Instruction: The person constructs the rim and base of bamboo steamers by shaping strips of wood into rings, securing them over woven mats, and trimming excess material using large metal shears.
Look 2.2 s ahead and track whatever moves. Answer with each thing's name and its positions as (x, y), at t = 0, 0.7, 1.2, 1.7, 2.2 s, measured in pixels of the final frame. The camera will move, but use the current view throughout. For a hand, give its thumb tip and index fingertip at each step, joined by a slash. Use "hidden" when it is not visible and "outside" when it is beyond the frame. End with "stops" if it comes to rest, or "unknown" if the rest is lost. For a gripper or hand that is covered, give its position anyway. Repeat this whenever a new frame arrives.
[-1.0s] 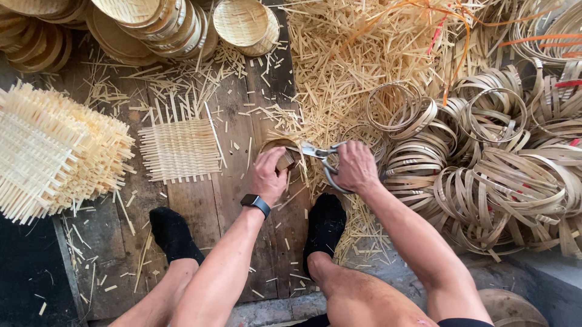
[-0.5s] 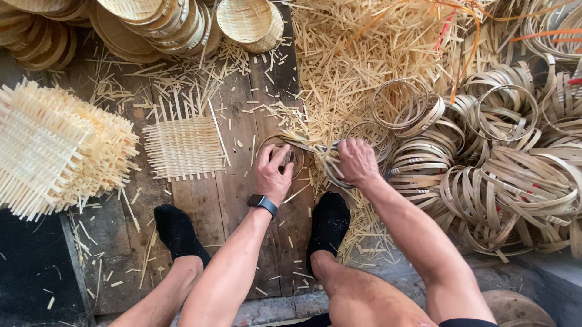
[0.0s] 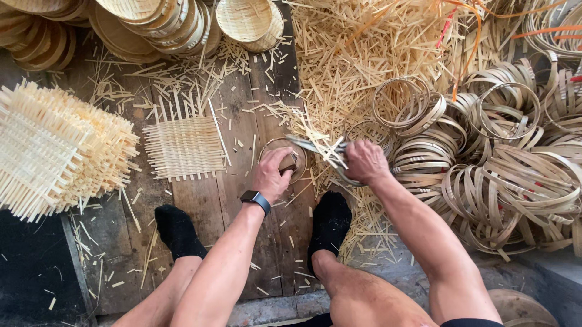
large metal shears: (328, 152) (342, 143) stops
small round bamboo tray with ring rim: (283, 160) (287, 165) (293, 171) (288, 165) (284, 180)
small wooden block: (287, 162) (293, 166) (293, 166) (289, 162) (285, 182)
left hand: (290, 171)/(289, 149) (273, 156)/(267, 149) (278, 159)/(275, 156) (273, 176)/(274, 176) (271, 167)/(278, 161)
right hand: (343, 159)/(355, 150) (339, 165)/(352, 151) (309, 155)/(311, 160) (306, 169)/(309, 175) (281, 193)/(297, 158)

